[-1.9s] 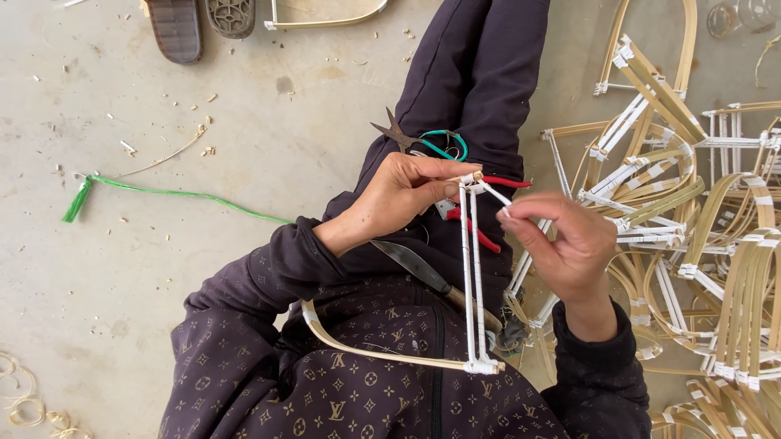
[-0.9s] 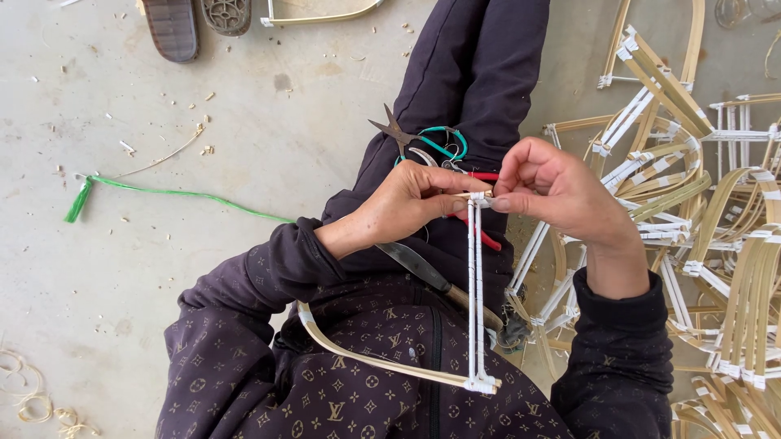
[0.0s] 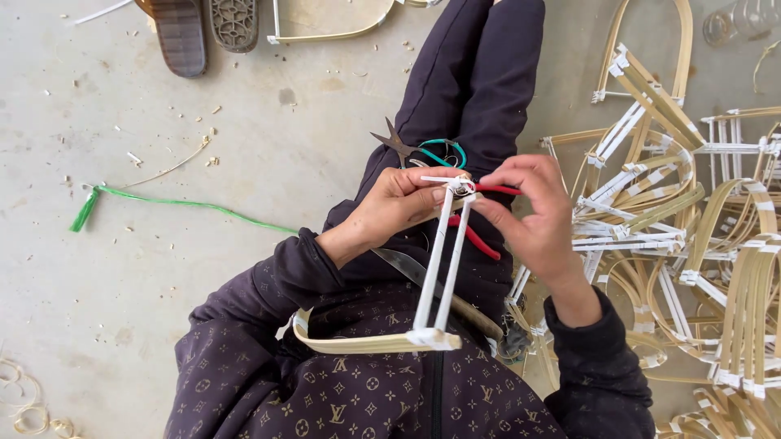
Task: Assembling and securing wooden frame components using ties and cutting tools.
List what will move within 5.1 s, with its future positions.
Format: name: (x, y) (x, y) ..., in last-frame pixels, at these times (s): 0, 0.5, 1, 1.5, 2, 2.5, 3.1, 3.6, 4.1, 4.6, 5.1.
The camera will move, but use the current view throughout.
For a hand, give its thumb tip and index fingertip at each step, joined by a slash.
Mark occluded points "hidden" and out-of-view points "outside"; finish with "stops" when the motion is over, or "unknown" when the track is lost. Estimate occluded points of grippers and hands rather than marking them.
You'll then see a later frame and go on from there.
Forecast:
U-shaped bamboo frame with white crossbars: (439, 268) (452, 310) (454, 321) (449, 334) (437, 343) (401, 310) (384, 290) (386, 293) (382, 291) (355, 261) (353, 251)
teal-handled scissors: (416, 151) (416, 151) (416, 151) (416, 151) (416, 151) (408, 152) (486, 198) (465, 205) (501, 205) (445, 133) (445, 133)
red-handled pruning shears: (471, 212) (471, 212) (471, 212) (471, 212) (471, 212) (471, 212) (471, 212) (471, 212) (471, 212) (471, 212) (448, 191)
white tie strip: (442, 180) (457, 198) (455, 211) (461, 224) (435, 228) (409, 212) (401, 170) (406, 170) (436, 88) hidden hidden
left hand: (445, 192)/(464, 176) (452, 215)/(474, 202) (452, 226)/(473, 216) (443, 253)/(470, 252) (442, 264)/(438, 273) (409, 236)/(429, 230) (386, 202)/(405, 147) (386, 212)/(402, 160) (379, 212)/(394, 173) (369, 200)/(384, 185) (369, 197)/(384, 182)
right hand: (474, 204)/(488, 183) (475, 225)/(485, 222) (482, 224)/(487, 215) (453, 200)/(457, 195) (447, 248)/(458, 239) (411, 169)/(430, 144) (479, 240)/(492, 194) (475, 233)/(480, 192) (478, 230)/(495, 202) (438, 232)/(439, 210) (453, 229)/(464, 173)

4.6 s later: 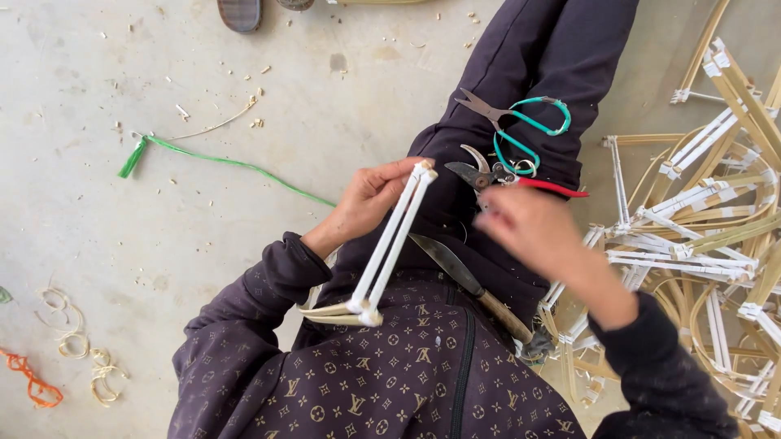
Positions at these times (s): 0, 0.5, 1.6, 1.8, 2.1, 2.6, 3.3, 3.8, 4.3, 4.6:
U-shaped bamboo frame with white crossbars: (390, 244) (389, 232) (436, 268) (436, 278) (428, 274) (423, 283) (426, 293) (434, 284) (506, 177) (482, 261)
red-handled pruning shears: (494, 183) (502, 193) (609, 206) (522, 212) (509, 223) (512, 222) (527, 235) (527, 206) (600, 167) (553, 184)
left hand: (414, 183)/(432, 168) (414, 179)/(432, 165) (459, 199)/(481, 186) (459, 202)/(481, 188) (455, 209)/(481, 192) (458, 222)/(483, 214) (459, 226)/(484, 219) (466, 214)/(487, 209) (448, 246)/(472, 168) (483, 193)/(508, 151)
right hand: (481, 226)/(485, 202) (496, 223)/(520, 166) (560, 205)/(600, 164) (517, 237)/(530, 181) (506, 253)/(509, 198) (493, 237)/(510, 188) (500, 247)/(512, 196) (503, 214)/(512, 204) (511, 180)/(524, 159) (471, 192)/(490, 171)

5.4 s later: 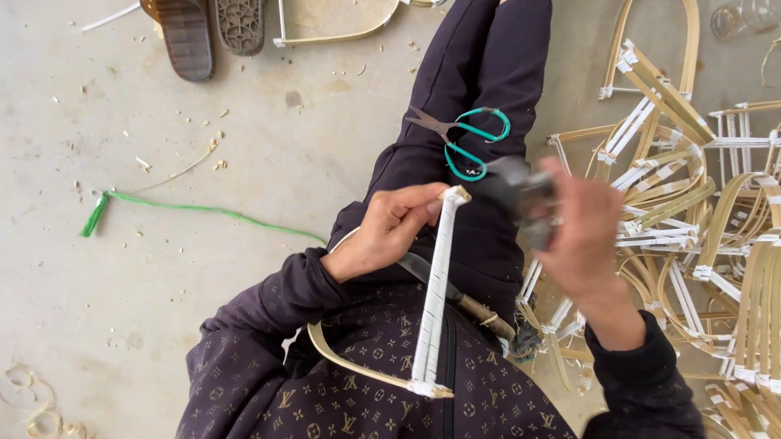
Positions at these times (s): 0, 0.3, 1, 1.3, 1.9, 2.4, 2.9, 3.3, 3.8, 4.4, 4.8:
U-shaped bamboo frame with white crossbars: (434, 293) (438, 294) (414, 296) (410, 307) (422, 292) (359, 166) (525, 78) (588, 112) (570, 86) (435, 78) (423, 98)
red-handled pruning shears: (531, 198) (512, 201) (469, 235) (463, 244) (459, 230) (431, 217) stops
left hand: (441, 201)/(461, 189) (441, 205)/(462, 193) (433, 220)/(453, 207) (429, 227)/(449, 215) (427, 219)/(443, 206) (345, 119)/(359, 88) (425, 176)/(416, 78) (467, 251)/(487, 164) (369, 136)/(370, 87) (394, 110)/(415, 70) (387, 140)/(370, 88)
right hand: (537, 212)/(550, 164) (528, 210)/(536, 165) (484, 255)/(480, 202) (482, 269)/(475, 208) (469, 232)/(469, 210) (432, 234)/(448, 194) (503, 187)/(497, 146) (513, 185)/(504, 153) (561, 198)/(575, 155) (523, 272)/(544, 248) (516, 259)/(534, 218)

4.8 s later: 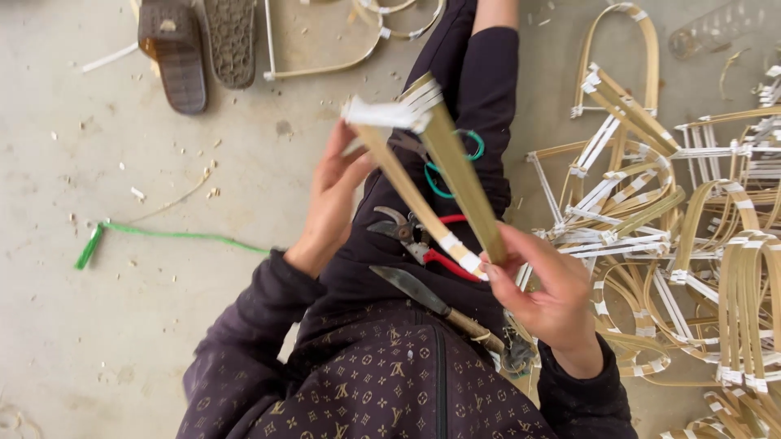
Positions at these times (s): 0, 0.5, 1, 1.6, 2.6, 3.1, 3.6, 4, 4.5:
U-shaped bamboo frame with white crossbars: (632, 112) (632, 112) (632, 112) (658, 116) (455, 96) (340, 179) (389, 272) (411, 310) (417, 301)
red-handled pruning shears: (417, 238) (417, 238) (417, 238) (417, 238) (417, 238) (417, 237) (445, 232) (577, 218) (515, 210)
left hand: (367, 160)/(350, 113) outside (492, 416)/(542, 422) (490, 387)/(507, 399) (392, 111)/(402, 66) (361, 130)/(382, 116) (391, 193)/(414, 183) (411, 221)/(432, 216) (407, 214)/(422, 209)
right hand: (490, 260)/(502, 221) (576, 61)/outside (611, 145)/(609, 130) (655, 136)/(668, 120) (493, 253)/(493, 231) (430, 284)/(423, 233) (446, 257)/(443, 212) (511, 214)/(522, 195) (486, 224)/(502, 185)

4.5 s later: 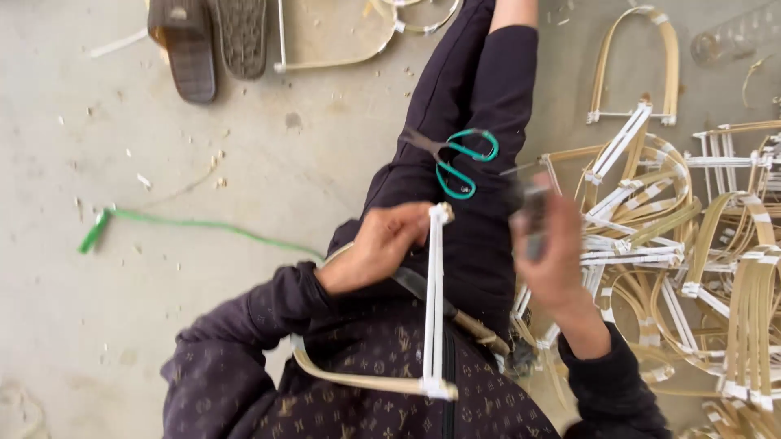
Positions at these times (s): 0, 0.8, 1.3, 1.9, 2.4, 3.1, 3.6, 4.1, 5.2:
U-shaped bamboo frame with white crossbars: (434, 302) (424, 297) (431, 306) (437, 124) (459, 232) (431, 305) (442, 314) (413, 318) (386, 215)
red-handled pruning shears: (532, 213) (464, 242) (454, 236) (507, 176) (506, 186) (643, 225) (477, 237) (464, 265) (473, 221)
left hand: (429, 212)/(445, 208) (436, 226)/(458, 214) (432, 229)/(455, 219) (341, 148)/(333, 86) (410, 240)/(453, 212) (432, 216)/(453, 204) (434, 229)/(453, 221) (429, 255)/(450, 248) (363, 180)/(379, 163)
right hand: (508, 227)/(528, 188) (474, 260)/(478, 208) (454, 244)/(464, 222) (484, 201)/(483, 171) (462, 198)/(463, 185) (560, 211)/(599, 185) (496, 240)/(500, 197) (477, 282)/(473, 231) (462, 236)/(481, 218)

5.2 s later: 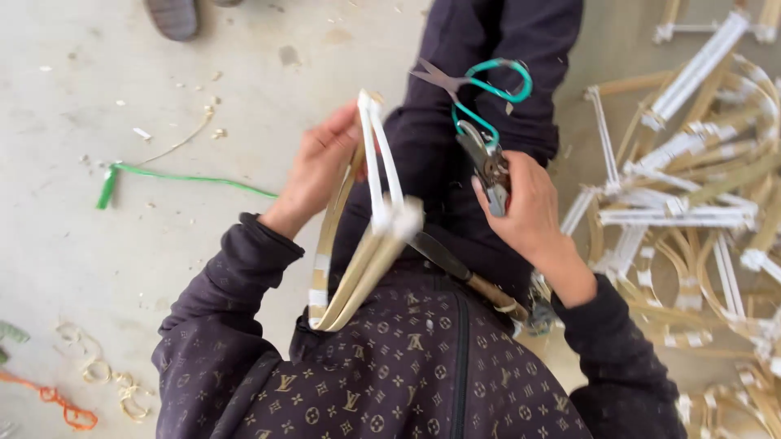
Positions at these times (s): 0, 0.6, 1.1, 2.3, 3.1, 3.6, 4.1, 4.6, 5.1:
U-shaped bamboo frame with white crossbars: (378, 171) (347, 139) (429, 218) (564, 113) (362, 282) (329, 188) (346, 199) (371, 209) (460, 281)
red-handled pruning shears: (489, 168) (443, 191) (473, 196) stops
dark grey work glove: (539, 315) (539, 315) (539, 315) (539, 315) (539, 315) (537, 285) (729, 349) (706, 233) (549, 168)
left hand: (358, 128)/(378, 106) (378, 126)/(390, 90) (423, 162)/(443, 143) (424, 253)/(460, 167) (399, 199)/(415, 200) (407, 148)/(429, 149) (411, 147)/(435, 140) (414, 147)/(435, 133) (430, 174)/(456, 152)
right hand: (475, 187)/(498, 166) (450, 205)/(467, 153) (440, 155)/(458, 130) (515, 136)/(511, 96) (547, 181)/(528, 164) (536, 311)/(545, 304) (682, 356)/(688, 357) (751, 275)/(750, 255) (546, 162)/(576, 145)

